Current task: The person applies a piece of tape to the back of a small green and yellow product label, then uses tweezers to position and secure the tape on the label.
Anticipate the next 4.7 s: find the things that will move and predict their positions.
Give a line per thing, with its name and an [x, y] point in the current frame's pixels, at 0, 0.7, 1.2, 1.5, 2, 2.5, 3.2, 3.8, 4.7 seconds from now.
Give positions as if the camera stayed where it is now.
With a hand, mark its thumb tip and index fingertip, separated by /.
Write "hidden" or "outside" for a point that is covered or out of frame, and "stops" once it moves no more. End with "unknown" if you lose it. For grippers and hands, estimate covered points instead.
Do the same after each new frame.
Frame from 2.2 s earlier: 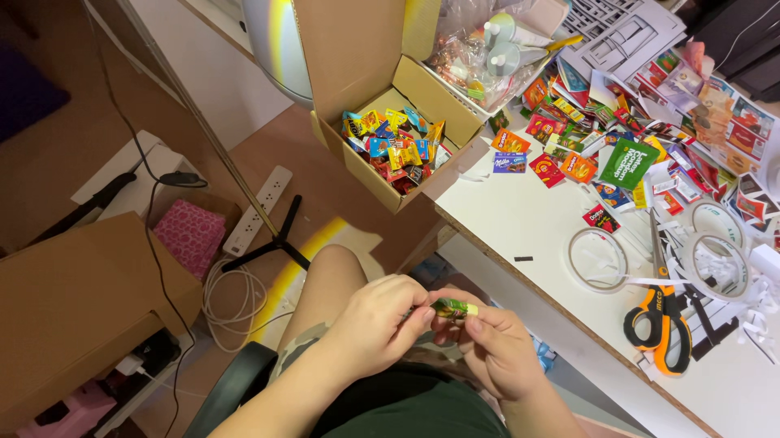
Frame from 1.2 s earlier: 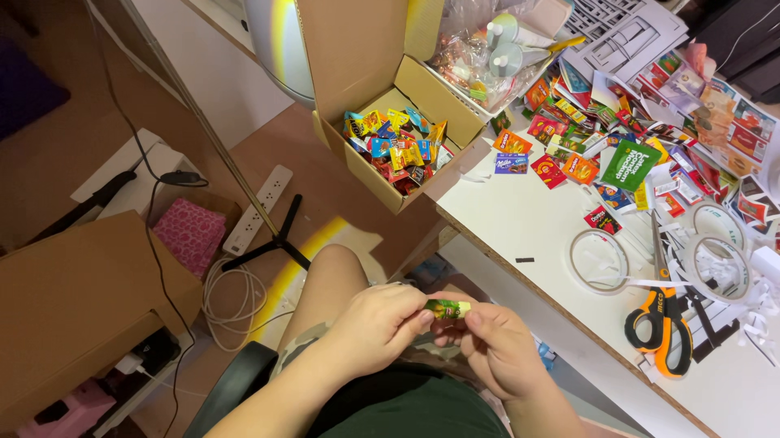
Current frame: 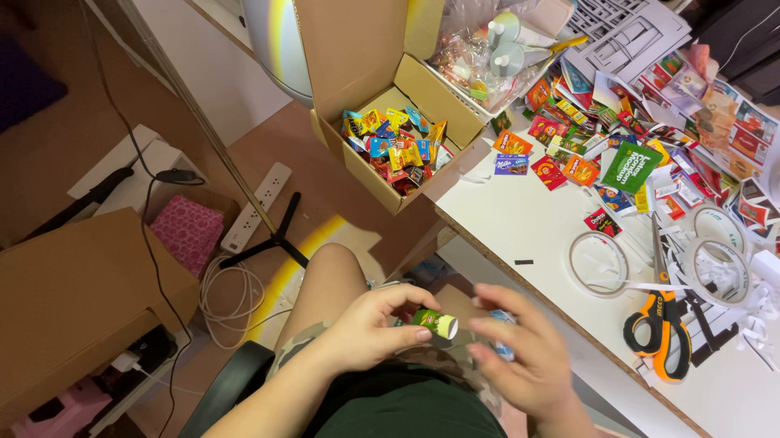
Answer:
green and yellow miniature packet label: [435, 324] [431, 351] [423, 326] [425, 332] [447, 325] [445, 321] [461, 283] [513, 226] [513, 226]
thin roll of white tape: [597, 264] [597, 264] [597, 264] [597, 264] [597, 264] [597, 264] [597, 264] [639, 253] [694, 238]
left hand: [431, 335]/[438, 314] [421, 357]/[437, 334] [422, 338]/[426, 314] [421, 336]/[425, 321] [428, 337]/[434, 308] [423, 308]/[422, 312] [420, 295]/[422, 307] [418, 303]/[416, 312] [423, 305]/[422, 313]
right hand: [469, 348]/[460, 333] [465, 374]/[462, 351] [447, 362]/[443, 342] [450, 354]/[443, 332] [462, 339]/[432, 328] [450, 337]/[432, 321] [470, 301]/[466, 293] [551, 228]/[556, 221] [727, 265]/[717, 261]

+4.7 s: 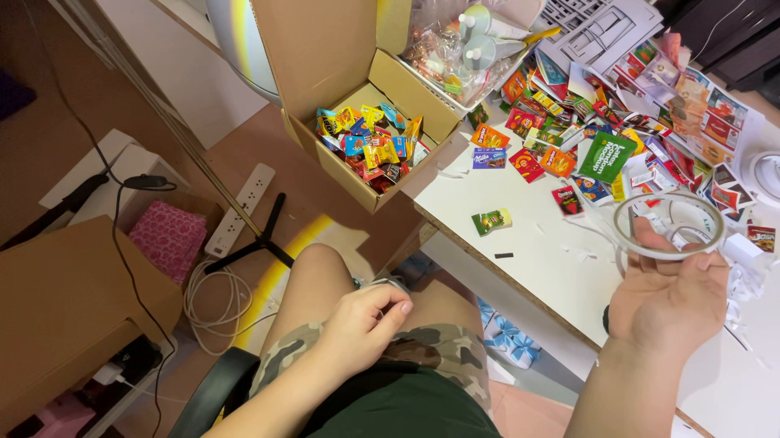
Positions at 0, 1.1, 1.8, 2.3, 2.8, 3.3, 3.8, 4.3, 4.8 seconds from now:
thin roll of white tape: [668, 226] [482, 300] [469, 300] [450, 297] [483, 283] [472, 288] [583, 244] [555, 232] [550, 228]
left hand: [406, 305]/[405, 312] [428, 317]/[439, 285] [374, 285]/[369, 225] [434, 328]/[435, 328] [417, 302]/[427, 301] [439, 322]/[439, 315] [441, 299]/[448, 286] [465, 283]/[486, 263] [465, 279]/[489, 258]
right hand: [700, 252]/[691, 248] [532, 304]/[501, 265] [518, 290]/[483, 269] [471, 313]/[459, 312] [468, 308]/[472, 299] [450, 321]/[456, 313] [534, 261]/[544, 257] [517, 258]/[531, 253] [516, 257]/[528, 250]

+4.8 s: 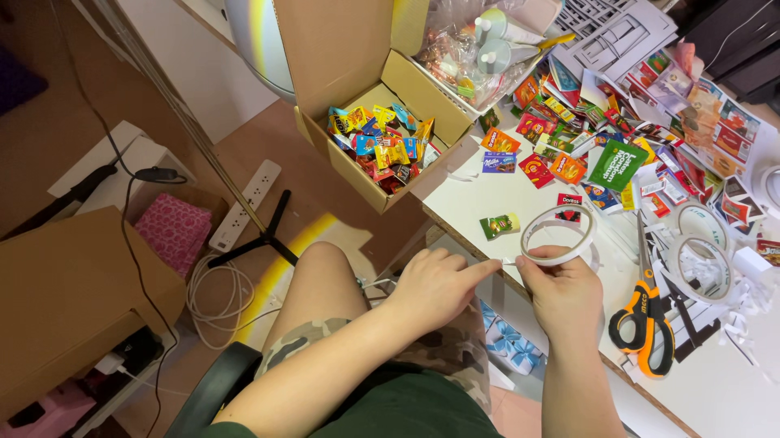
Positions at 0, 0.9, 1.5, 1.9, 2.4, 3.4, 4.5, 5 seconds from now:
thin roll of white tape: [558, 235] [562, 242] [516, 263] [511, 275] [549, 311] [594, 262] [570, 252] [570, 252]
small black strip: [509, 263] [493, 281] [480, 294] hidden hidden hidden [444, 298] [451, 323]
left hand: [470, 283]/[495, 262] [481, 287]/[491, 253] [474, 295]/[478, 303] [472, 296]/[471, 310] [478, 311]/[482, 319] [424, 299]/[416, 316] [435, 297]/[454, 284] [446, 319]/[468, 288]
right hand: [522, 263]/[535, 256] [520, 267]/[532, 261] [490, 294]/[501, 284] [472, 302]/[486, 293] [490, 315]/[509, 317] [621, 285]/[624, 265] [562, 276]/[568, 260] [462, 319]/[457, 315]

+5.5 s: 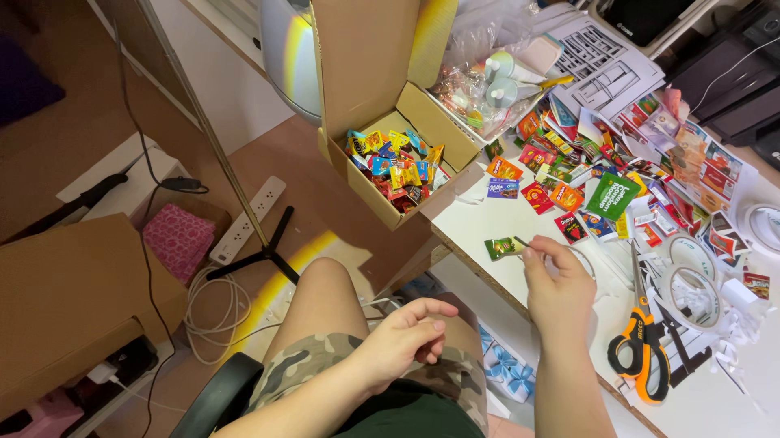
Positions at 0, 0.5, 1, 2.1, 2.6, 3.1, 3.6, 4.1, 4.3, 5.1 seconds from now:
green and yellow miniature packet label: [503, 247] [499, 244] [457, 284] [431, 324] hidden hidden hidden hidden hidden [411, 312]
small black strip: [520, 242] [506, 244] [449, 298] [463, 332] [460, 324] [451, 313] [455, 314] [449, 319] [451, 322] [447, 304]
left hand: [439, 324]/[456, 315] [435, 320]/[447, 314] [430, 296]/[441, 297] [459, 328]/[459, 331] [453, 323]/[450, 329] [445, 315]/[447, 317] [447, 322]/[453, 319] [442, 321]/[446, 323] [442, 320]/[447, 319] [433, 305]/[437, 310]
right hand: [532, 251]/[534, 242] [510, 251]/[512, 246] [467, 303]/[467, 294] [471, 341]/[471, 333] [469, 329]/[470, 324] [460, 321]/[459, 317] [459, 327]/[456, 321] [456, 326]/[451, 325] [462, 327]/[452, 325] [521, 288]/[515, 283]

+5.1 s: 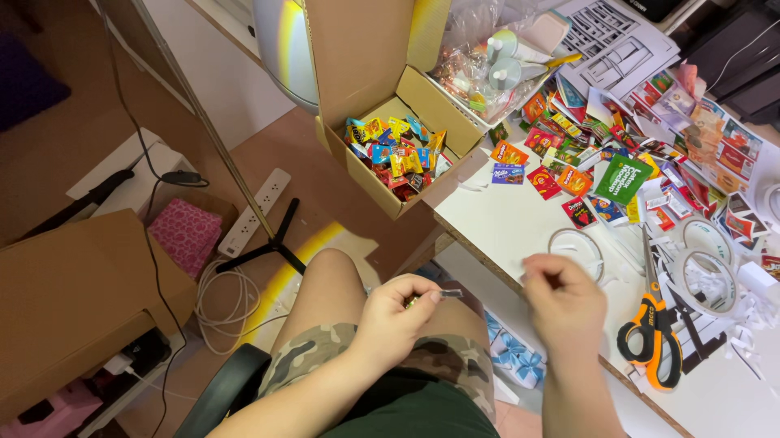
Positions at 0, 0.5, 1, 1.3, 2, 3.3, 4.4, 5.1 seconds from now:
green and yellow miniature packet label: [412, 303] [418, 305] [423, 307] [426, 308] [439, 293] [431, 295] [436, 304] [433, 287]
small black strip: [451, 293] [451, 290] [457, 299] [470, 294] [465, 312] [437, 311] [439, 309] hidden
left hand: [437, 295]/[441, 300] [437, 292]/[443, 296] [445, 299]/[449, 303] [426, 294]/[447, 283] [430, 293]/[438, 272] [423, 284]/[424, 271] [428, 285]/[433, 287] [423, 281]/[423, 270]
right hand: [527, 277]/[521, 271] [552, 254]/[551, 241] [470, 307]/[464, 303] [480, 300]/[478, 299] [476, 316]/[477, 313] [444, 315]/[444, 311] [440, 327]/[431, 293] [435, 316]/[443, 295]

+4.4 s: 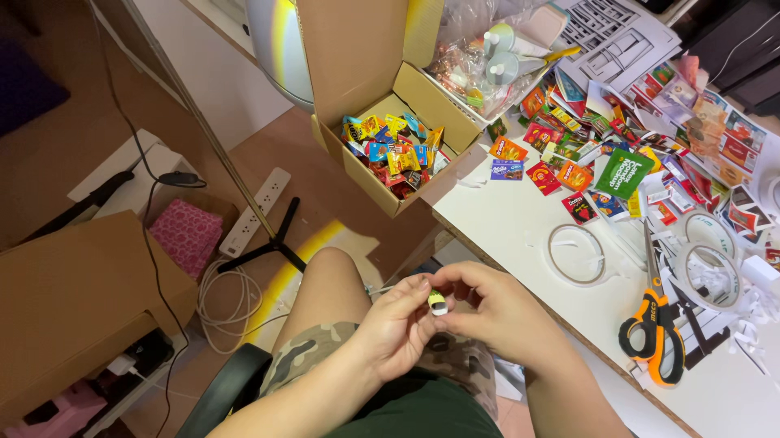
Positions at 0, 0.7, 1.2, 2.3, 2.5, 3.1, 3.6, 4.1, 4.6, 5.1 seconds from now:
green and yellow miniature packet label: [436, 302] [433, 285] [427, 285] [420, 282] [419, 282] [428, 277] [430, 273] [426, 275] stops
small black strip: [439, 307] hidden hidden [420, 291] [422, 288] [433, 283] [436, 277] [432, 282] [432, 288] [428, 289]
long metal tweezers: [622, 245] [622, 245] [622, 245] [605, 224] [597, 225] [613, 215] [591, 286] [526, 342] [492, 345] [501, 321]
left hand: [428, 282]/[433, 284] [423, 278]/[423, 267] [420, 279]/[416, 263] [406, 267]/[419, 264] [406, 267]/[414, 266] [413, 272]/[414, 262] [417, 269]/[420, 258] [415, 273]/[417, 260] stops
right hand: [440, 324]/[430, 290] [435, 313]/[443, 292] [437, 319]/[427, 291] [617, 242]/[616, 228] [616, 245]/[612, 229] [618, 232]/[630, 215] [558, 285]/[571, 266] [495, 337]/[513, 325] [461, 326]/[467, 317] [462, 314]/[476, 301]

